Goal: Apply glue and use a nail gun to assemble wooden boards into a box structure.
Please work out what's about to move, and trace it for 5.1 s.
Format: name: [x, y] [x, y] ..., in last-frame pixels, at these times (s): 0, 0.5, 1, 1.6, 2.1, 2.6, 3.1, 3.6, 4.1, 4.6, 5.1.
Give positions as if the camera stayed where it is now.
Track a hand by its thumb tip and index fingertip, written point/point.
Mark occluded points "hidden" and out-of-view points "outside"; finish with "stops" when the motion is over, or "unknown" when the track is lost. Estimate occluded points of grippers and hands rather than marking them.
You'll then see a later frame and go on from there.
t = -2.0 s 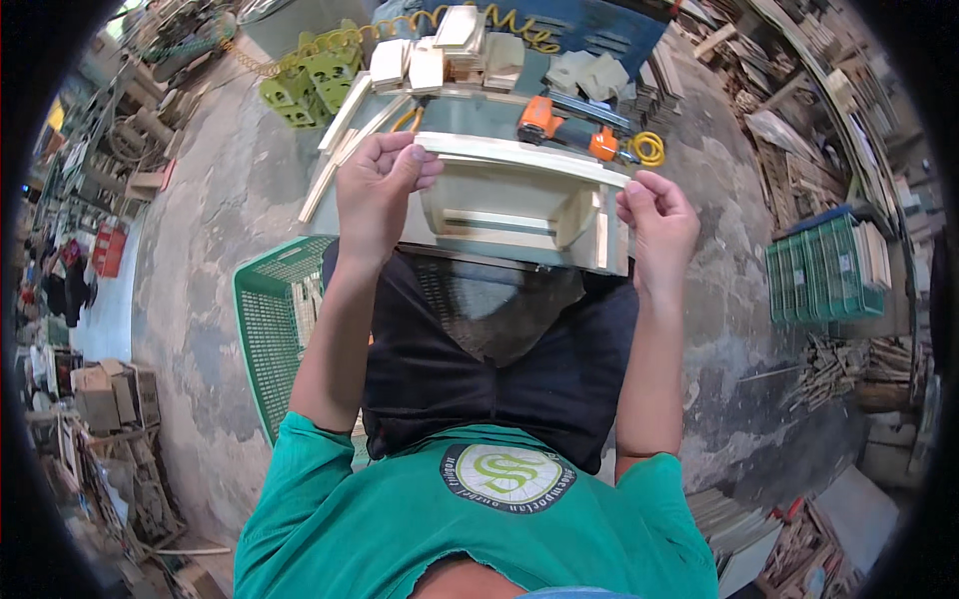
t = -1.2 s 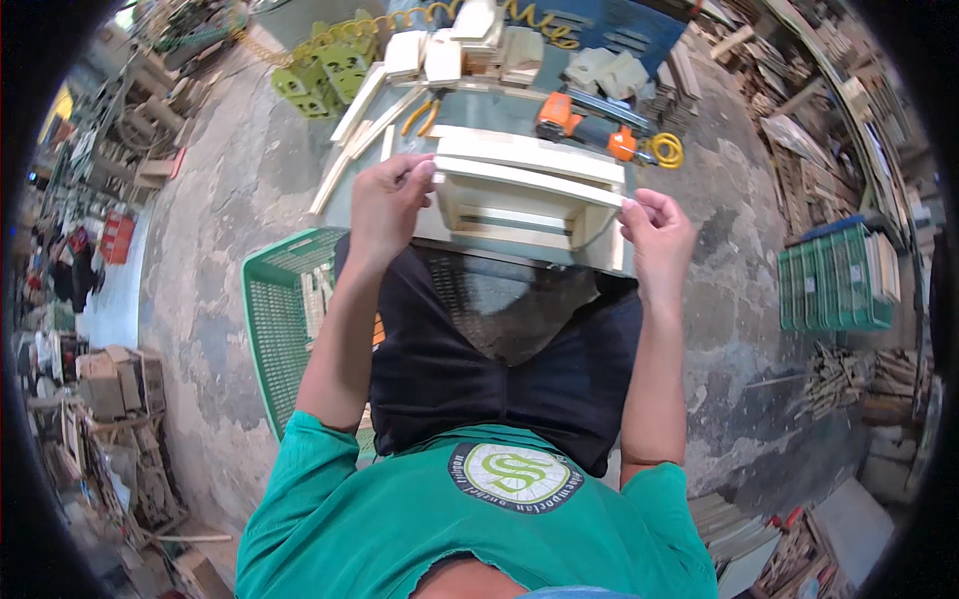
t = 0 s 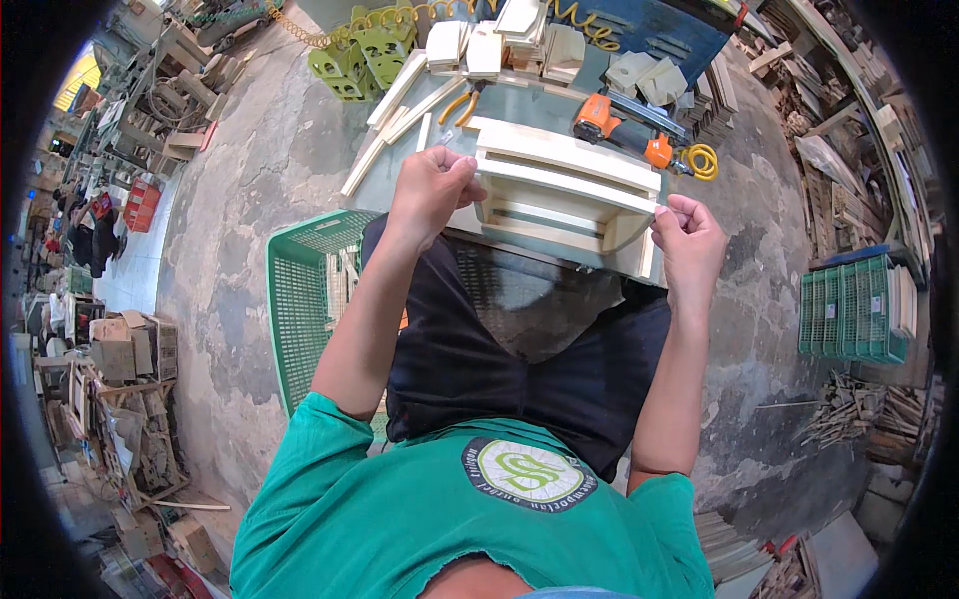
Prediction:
slatted wooden box frame: [563, 193] [563, 193] [563, 193] [563, 193] [563, 193] [541, 174] [541, 170] [536, 170] [537, 174] [522, 167] [518, 167]
thin pale wooden slat: [569, 181] [564, 181] [568, 185] [565, 183] [570, 187] [527, 178] [531, 178] [529, 178] [529, 180] [516, 177] [514, 179]
left hand: [473, 158]/[471, 172] [470, 163]/[465, 165] [472, 177]/[476, 165] [470, 177]/[471, 168] [499, 190]/[504, 157] [622, 221]/[634, 197] [615, 221]/[625, 198] [620, 221]/[625, 200] [631, 223]/[634, 196] [603, 217]/[612, 193] [610, 208]/[604, 200]
right hand: [661, 207]/[665, 200] [655, 215]/[658, 206] [654, 223]/[657, 212] [654, 220]/[656, 209] [653, 240]/[663, 214] [640, 245]/[653, 219] [636, 246]/[652, 217] [633, 247]/[653, 214] [641, 247]/[656, 217] [648, 230]/[656, 209] [647, 229]/[649, 214]

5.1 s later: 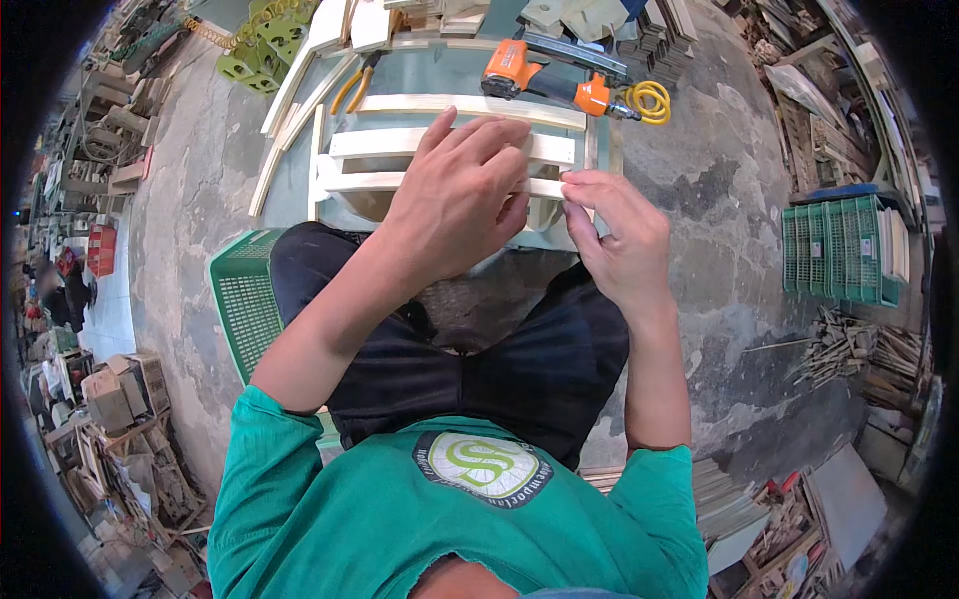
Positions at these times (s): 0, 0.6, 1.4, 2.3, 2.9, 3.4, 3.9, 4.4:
slatted wooden box frame: [393, 162] [392, 161] [404, 165] [411, 163] [409, 168] [412, 166] [414, 162] [435, 144]
orange pneumatic nail gun: [547, 79] [547, 79] [547, 79] [713, 128] [661, 256] [668, 258] [669, 264] [597, 90]
left hand: [515, 188]/[504, 180] [512, 192]/[501, 186] [506, 196]/[505, 188] [524, 197]/[517, 182] [524, 192]/[518, 174] [526, 192]/[519, 174] [527, 194]/[522, 174] [497, 222]/[501, 187]
right hand: [570, 205]/[568, 188] [572, 219]/[583, 196] [588, 107]/[603, 86] [707, 117]/[700, 131] [653, 272]/[642, 331] [665, 265]/[642, 326] [647, 273]/[633, 325] [591, 118]/[599, 93]

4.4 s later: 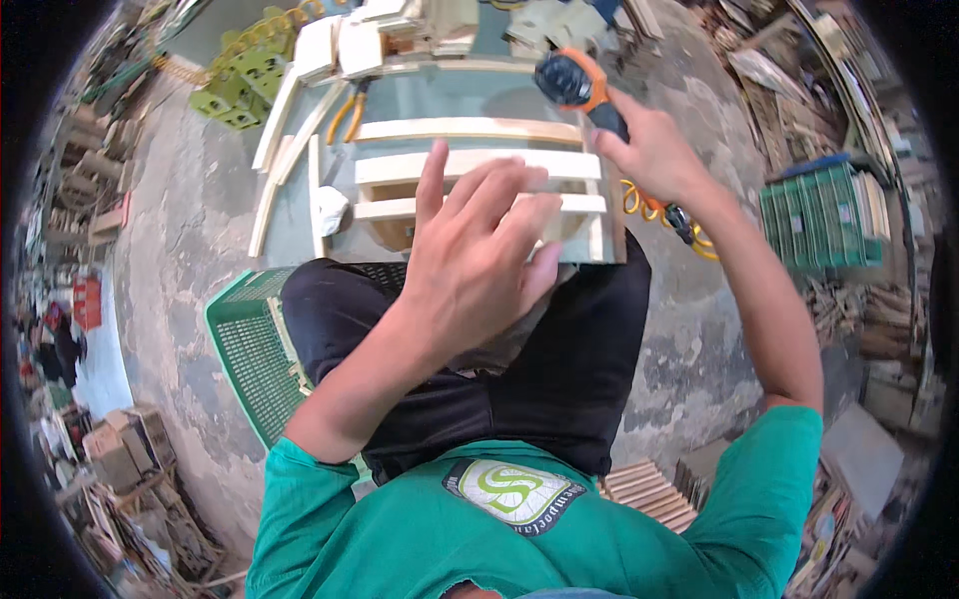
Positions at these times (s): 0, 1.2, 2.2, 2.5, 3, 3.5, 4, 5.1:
slatted wooden box frame: [465, 171] [405, 174] [473, 180] [504, 181] [511, 181] [509, 186] [454, 201] [469, 204]
thin pale wooden slat: [405, 207] [497, 216] [514, 209] [520, 208] [527, 208] [525, 211] [454, 208] [478, 206]
orange pneumatic nail gun: [596, 105] [481, 119] [481, 119] [481, 119] [481, 119] [481, 119] [481, 119] [673, 113]
left hand: [532, 244]/[537, 210] [409, 227]/[388, 217] [403, 233]/[384, 221] [401, 234]/[383, 222] [407, 232]/[384, 222] [406, 218]/[385, 226] [409, 211]/[383, 225] [422, 210]/[383, 220]
right hand: [597, 133]/[599, 107] [419, 217]/[402, 193] [399, 221]/[401, 208] [405, 221]/[401, 210] [432, 227]/[404, 207] [444, 217]/[390, 164] [502, 140]/[495, 74] [678, 153]/[672, 127]

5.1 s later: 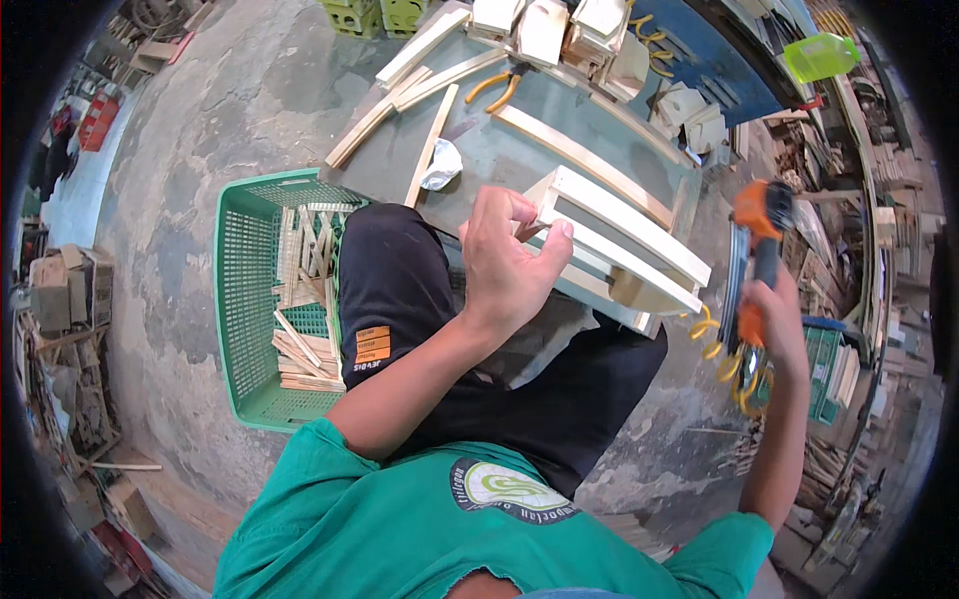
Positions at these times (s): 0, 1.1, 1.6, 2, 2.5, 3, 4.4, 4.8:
slatted wooden box frame: [614, 250] [560, 197] [561, 197] [598, 229] [623, 249] [632, 227] [605, 210] [605, 210]
thin pale wooden slat: [623, 258] [602, 262] [601, 262] [607, 245] [632, 263] [642, 240] [568, 240] [568, 240]
orange pneumatic nail gun: [758, 255] [628, 293] [614, 294] [694, 311] [713, 200] [647, 174] [649, 162] [649, 162]
small white glue bag: [442, 165] [442, 165] [442, 165] [442, 165] [442, 165] hidden [497, 224] [605, 257]
left hand: [568, 229]/[530, 217] [588, 234]/[533, 198] [586, 238]/[534, 202] [579, 230]/[533, 197] [570, 237]/[535, 168] [598, 238]/[640, 194] [484, 250]/[474, 234] [557, 313]/[562, 281]
right hand: [750, 287]/[751, 263] [589, 354]/[572, 339] [573, 344]/[562, 327] [642, 390]/[655, 334] [707, 240]/[724, 198] [639, 194]/[650, 166] [628, 238]/[653, 185] [604, 234]/[604, 217]

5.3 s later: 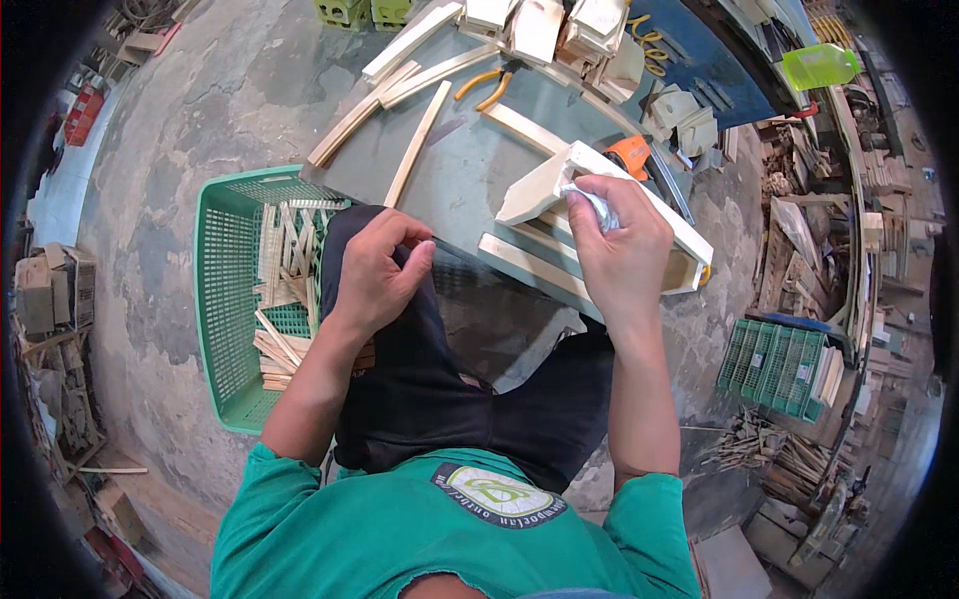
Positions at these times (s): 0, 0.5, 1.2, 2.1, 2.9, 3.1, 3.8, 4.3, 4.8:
thin pale wooden slat: [418, 142] [418, 142] [418, 142] [418, 142] [418, 142] [433, 113] [507, 252] [588, 296] [624, 290]
small white glue bag: [593, 207] [587, 202] [715, 277] [715, 307] [462, 194] [454, 178] stops
left hand: [431, 246]/[426, 236] [433, 248]/[428, 240] [434, 249]/[430, 240] [431, 247]/[429, 239] [457, 202]/[455, 195] [424, 159]/[419, 141] [512, 276]/[527, 240] [476, 173]/[496, 161] [508, 177]/[501, 189]
right hand: [576, 199]/[583, 184] [576, 200]/[581, 180] [695, 253]/[700, 243] [697, 299]/[702, 290] [549, 345]/[556, 337] [523, 360]/[530, 352] [537, 322]/[526, 295] [614, 348]/[604, 321] [680, 328]/[659, 313]

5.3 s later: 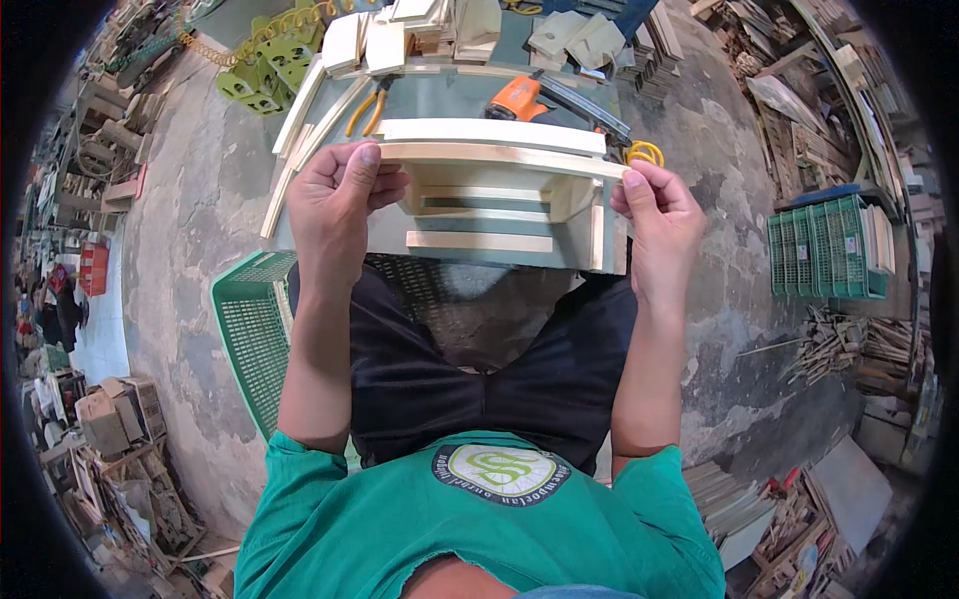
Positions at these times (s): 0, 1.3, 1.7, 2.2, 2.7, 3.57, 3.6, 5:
slatted wooden box frame: [498, 177] [498, 177] [498, 177] [498, 177] [498, 177] [476, 164] stops
thin pale wooden slat: [482, 214] [482, 214] [482, 214] [482, 214] [482, 214] [521, 225] stops
thin pale wooden slat: [502, 154] [484, 164] [487, 164] [494, 164] [548, 167] [592, 165] [590, 165] [599, 162]
left hand: [365, 144]/[383, 147] [381, 154]/[392, 164] [385, 155]/[388, 176] [384, 154]/[381, 180] [511, 172]/[505, 146] [536, 181]/[532, 171] stops
right hand: [632, 170]/[626, 160] [612, 175]/[611, 172] [613, 175]/[612, 171] [607, 174]/[606, 172] [604, 194]/[613, 172] [594, 197]/[595, 178] [594, 198]/[596, 179] [601, 209]/[619, 178]

